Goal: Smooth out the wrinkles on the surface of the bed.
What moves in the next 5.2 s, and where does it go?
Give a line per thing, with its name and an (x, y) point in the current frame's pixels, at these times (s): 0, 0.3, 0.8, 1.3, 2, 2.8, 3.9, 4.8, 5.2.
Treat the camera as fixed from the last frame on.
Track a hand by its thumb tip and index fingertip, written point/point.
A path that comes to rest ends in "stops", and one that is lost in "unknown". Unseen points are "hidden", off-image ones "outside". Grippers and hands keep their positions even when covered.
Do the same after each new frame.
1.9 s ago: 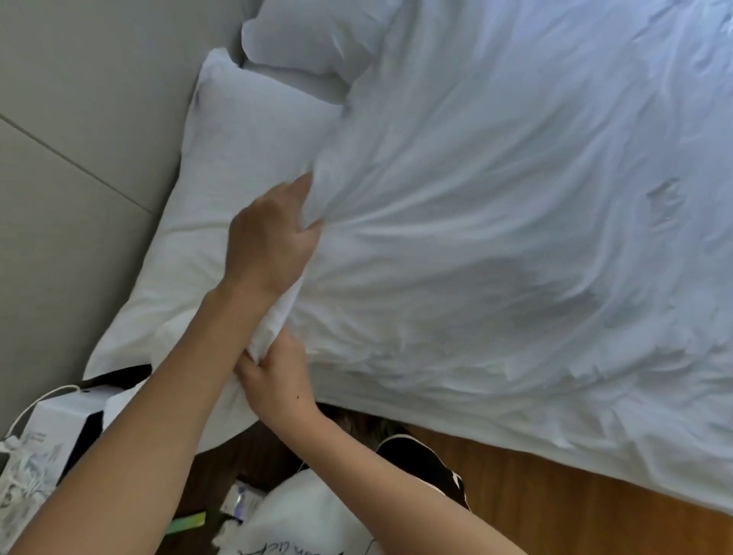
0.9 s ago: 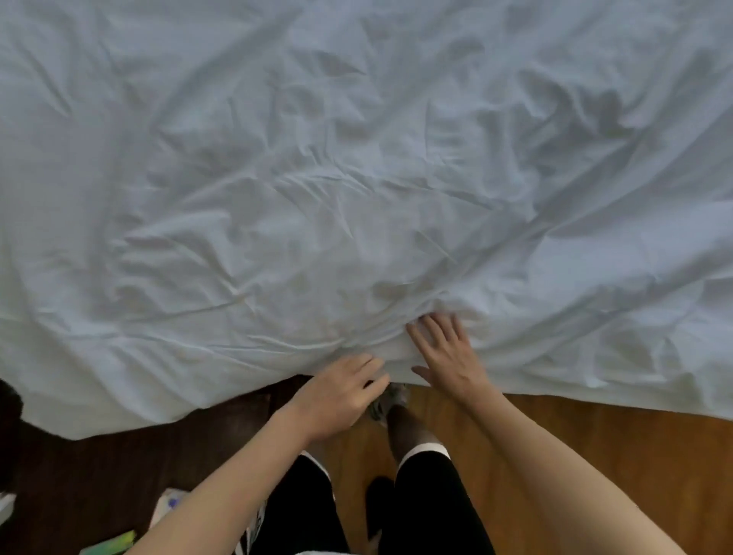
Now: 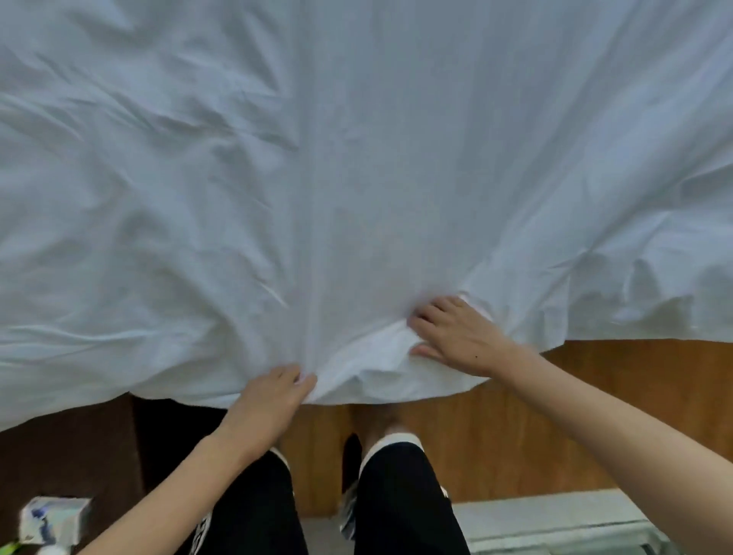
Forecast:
white quilt: (366, 189) (403, 182) (403, 182) (695, 201) (716, 205) outside outside outside outside
left hand: (287, 420)/(304, 398) (374, 366)/(376, 352) (583, 336)/(604, 316) (629, 273)/(628, 245) (708, 347)/(697, 317) outside outside outside outside/(703, 486)
right hand: (408, 343)/(424, 328) (422, 326)/(428, 296) (639, 297)/(665, 264) (710, 262)/(724, 264) outside outside outside outside outside

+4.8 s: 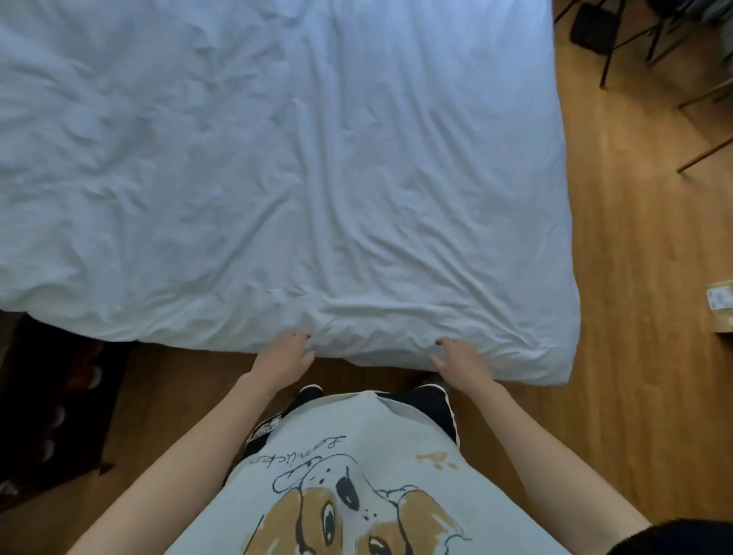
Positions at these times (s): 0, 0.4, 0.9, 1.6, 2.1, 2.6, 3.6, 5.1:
white quilt: (298, 177) (298, 177) (298, 177) (298, 177) (298, 177) (298, 177) outside (122, 40)
left hand: (313, 346)/(311, 329) (191, 314)/(191, 302) (58, 276)/(65, 267) outside outside outside outside outside
right hand: (430, 353)/(437, 339) (276, 295)/(287, 279) (143, 244)/(160, 232) outside (27, 30)/(44, 26) (102, 6)/outside (115, 10)/outside (15, 55)/(37, 50)

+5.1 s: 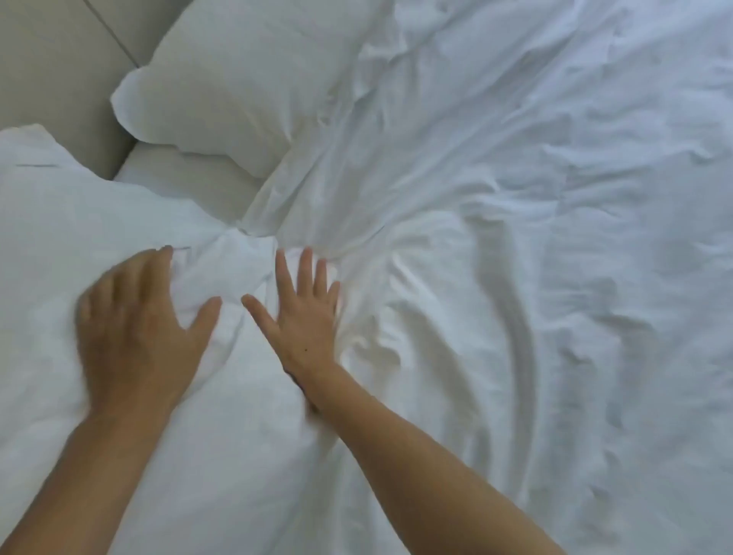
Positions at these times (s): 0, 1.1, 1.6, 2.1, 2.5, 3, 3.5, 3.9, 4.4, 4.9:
white quilt: (493, 298) outside outside hidden hidden hidden hidden hidden hidden (552, 283)
left hand: (216, 295)/(161, 256) outside outside unknown
right hand: (248, 294)/(283, 250) outside outside unknown

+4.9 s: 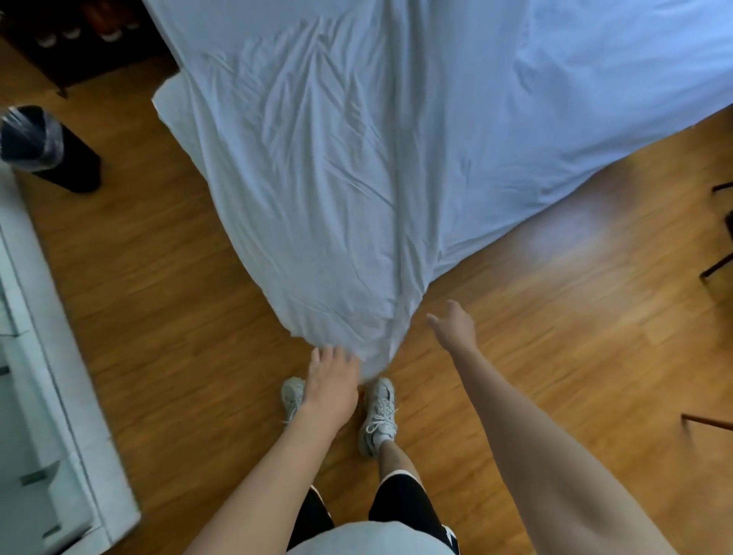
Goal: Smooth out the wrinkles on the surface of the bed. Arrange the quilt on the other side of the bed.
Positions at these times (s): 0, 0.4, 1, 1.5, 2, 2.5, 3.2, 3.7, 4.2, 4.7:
left hand: (349, 375)/(350, 354) (356, 393)/(354, 376) (529, 352)/(516, 340) (627, 233)/(616, 230) outside/(732, 162) outside outside outside outside outside
right hand: (427, 314)/(451, 302) (450, 372)/(460, 358) (596, 372)/(592, 360) (715, 294)/(704, 292) outside outside outside outside outside outside

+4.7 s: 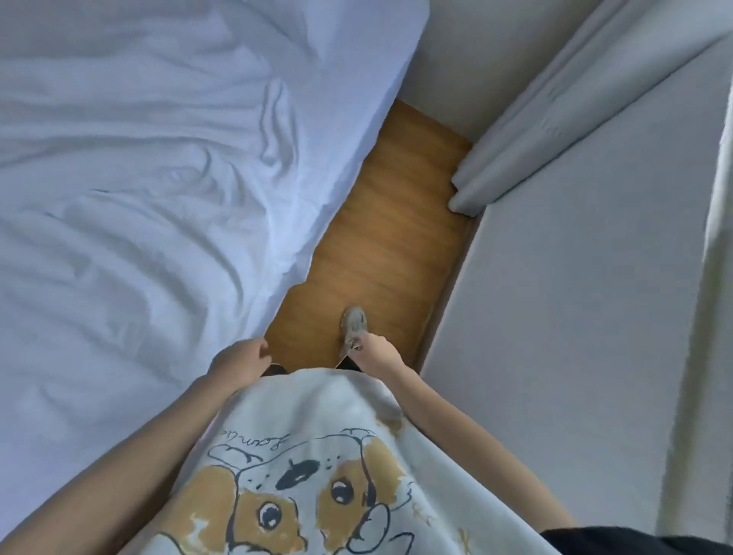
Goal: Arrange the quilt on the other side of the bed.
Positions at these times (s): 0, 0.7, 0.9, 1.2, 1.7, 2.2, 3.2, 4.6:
white quilt: (132, 229) (132, 229) (132, 229) (132, 229) (132, 229) (173, 159) (65, 231) outside
left hand: (268, 353)/(267, 343) (249, 239)/(244, 240) (226, 194)/(223, 195) (227, 150)/(220, 154) (171, 72)/(147, 64) (145, 70)/(102, 63) (78, 56)/(87, 73) (26, 421)/(18, 413)
right hand: (354, 350)/(352, 344) (318, 199)/(318, 198) (299, 165)/(299, 166) (287, 118)/(286, 121) (187, 47)/(192, 27) (134, 56)/(146, 19) (133, 64)/(121, 60) (77, 413)/(72, 402)

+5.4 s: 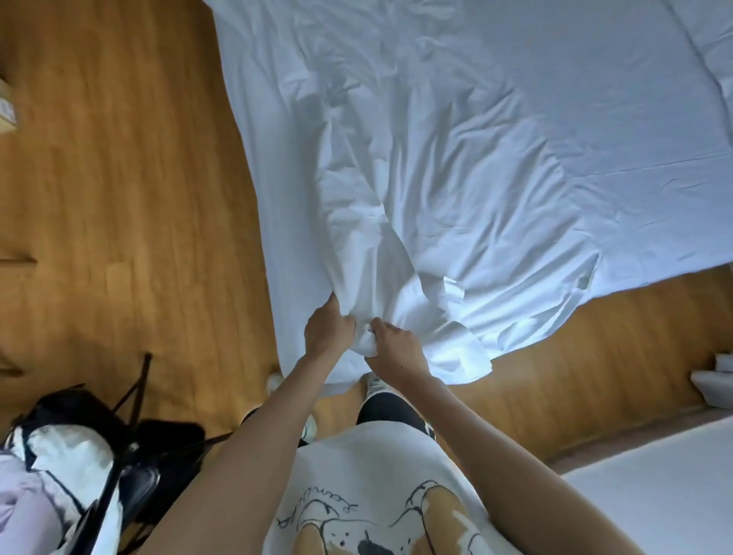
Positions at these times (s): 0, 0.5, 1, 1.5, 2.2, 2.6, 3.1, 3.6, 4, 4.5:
white quilt: (401, 189) (313, 220) (411, 194) (411, 194) (411, 194) (411, 194) (411, 194) (315, 29) (304, 20) (316, 21)
left hand: (346, 313)/(343, 294) (197, 337)/(205, 319) (212, 382)/(209, 356) (202, 348)/(206, 335) (80, 190)/(96, 182) (109, 64)/(122, 67) outside (231, 4)/outside outside outside
right hand: (373, 348)/(373, 334) (221, 385)/(217, 364) (238, 421)/(237, 402) (279, 373)/(279, 364) (163, 215)/(174, 213) (204, 120)/(212, 126) (236, 17)/(262, 20) (265, 83)/(303, 81) (261, 73)/(278, 81) (239, 52)/(267, 51)

